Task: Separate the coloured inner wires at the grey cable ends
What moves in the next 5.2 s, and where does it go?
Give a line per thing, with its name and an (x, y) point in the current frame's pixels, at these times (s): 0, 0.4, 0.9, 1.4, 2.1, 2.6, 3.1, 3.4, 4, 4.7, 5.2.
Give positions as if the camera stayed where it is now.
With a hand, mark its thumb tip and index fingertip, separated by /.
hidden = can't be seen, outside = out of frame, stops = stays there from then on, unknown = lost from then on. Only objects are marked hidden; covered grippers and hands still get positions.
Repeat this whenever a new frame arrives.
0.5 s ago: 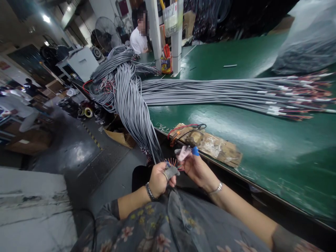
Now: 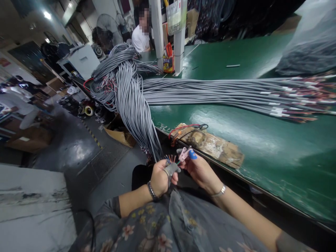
left hand: (178, 162)/(175, 170) (178, 160)/(175, 168) (180, 163)/(177, 170) (186, 173)/(179, 180) (185, 170)/(179, 178) (178, 165)/(176, 174) (182, 164)/(180, 170) (183, 164)/(179, 171) (178, 163)/(176, 170) (181, 163)/(177, 171) (175, 164)/(172, 167)
right hand: (190, 150)/(181, 156) (190, 149)/(182, 153) (191, 148)/(181, 152) (183, 166)/(184, 171) (185, 168)/(185, 171) (184, 163)/(187, 168) (189, 148)/(181, 154) stops

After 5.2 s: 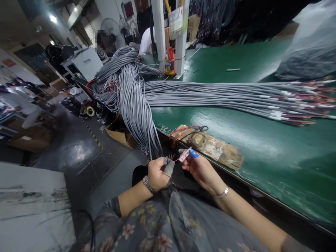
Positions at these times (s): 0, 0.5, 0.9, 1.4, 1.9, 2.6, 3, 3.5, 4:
bunch of grey cables: (158, 150) (159, 152) (158, 152) (158, 156) (162, 157) stops
bunch of grey cables with white sleeves: hidden hidden hidden hidden hidden (203, 106) (198, 114) (207, 115) (207, 117)
left hand: (175, 164)/(172, 167) (178, 166)/(176, 170) (178, 165)/(174, 173) (171, 173)/(171, 166) (173, 126)/(174, 120) (188, 108)/(184, 99) (183, 115)/(179, 112) (194, 120)/(195, 113) (196, 114)/(195, 115)
right hand: (188, 150)/(183, 155) (188, 149)/(181, 151) (193, 150)/(183, 153) (201, 167)/(205, 180) (237, 125)/(234, 134) (234, 124)/(233, 133) (231, 124)/(230, 133) (231, 122)/(227, 129) (230, 123)/(226, 130)

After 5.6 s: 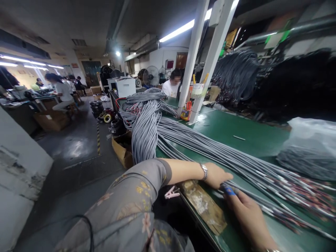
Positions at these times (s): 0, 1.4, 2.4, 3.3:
bunch of grey cables with white sleeves: (233, 185) (129, 177) (148, 190) (142, 202)
left hand: (219, 184)/(227, 181) (138, 192)/(139, 202) unknown
right hand: (225, 190)/(227, 196) (226, 189)/(226, 194) (148, 190)/(153, 180) (153, 210)/(152, 220)

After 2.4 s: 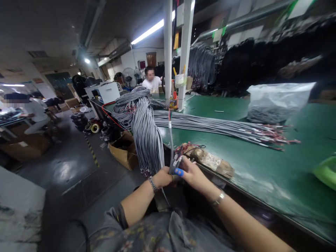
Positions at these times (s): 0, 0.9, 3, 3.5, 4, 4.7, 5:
bunch of grey cables with white sleeves: (173, 168) (173, 178) (166, 175) (166, 175) (168, 176) (162, 172) (171, 175)
right hand: (175, 166)/(173, 159) (183, 182)/(184, 191) (166, 181)/(165, 175) (179, 178)/(176, 181) (175, 175)/(176, 180) (181, 177)/(181, 185) (184, 174)/(185, 179)

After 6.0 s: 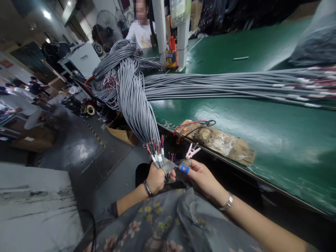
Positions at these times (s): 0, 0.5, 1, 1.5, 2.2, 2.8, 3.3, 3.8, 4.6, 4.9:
bunch of grey cables with white sleeves: (159, 160) (168, 155) (172, 154) (167, 159) (170, 154) (170, 157) (168, 159) stops
left hand: (176, 161)/(173, 169) (184, 163)/(178, 167) (189, 166)/(180, 170) (186, 169)/(179, 174) (188, 164)/(180, 168) (189, 165)/(181, 173) (187, 164)/(182, 171) (189, 164)/(182, 171) (185, 161)/(181, 171) (185, 161)/(182, 171)
right hand: (180, 168)/(182, 170) (202, 145)/(188, 151) (197, 143)/(187, 148) (196, 148)/(188, 153) (199, 145)/(186, 150) (201, 144)/(188, 149) (196, 147)/(188, 154) (198, 147)/(187, 151) (195, 147)/(189, 155) (199, 146)/(187, 152)

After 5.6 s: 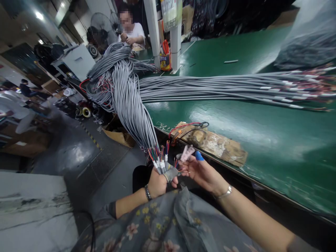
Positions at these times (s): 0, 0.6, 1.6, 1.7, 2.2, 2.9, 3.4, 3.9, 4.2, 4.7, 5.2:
bunch of grey cables with white sleeves: (161, 165) (164, 171) (164, 159) (165, 159) (164, 161) (173, 173) (165, 167) (156, 166) (156, 164) (164, 159) (167, 160)
left hand: (178, 168)/(175, 177) (185, 175)/(176, 183) (182, 165)/(176, 171) (183, 165)/(177, 171) (182, 167)/(176, 174) (192, 184)/(183, 185) (182, 171)/(179, 180) (171, 166)/(172, 176) (171, 164)/(170, 172) (182, 166)/(177, 171) (186, 166)/(180, 171)
right hand: (195, 154)/(183, 159) (176, 172)/(178, 172) (192, 147)/(181, 151) (192, 147)/(182, 151) (196, 147)/(183, 155) (181, 173)/(183, 176) (179, 170)/(181, 172) (173, 168)/(176, 173) (176, 170)/(178, 173) (192, 148)/(181, 152) (191, 148)/(183, 152)

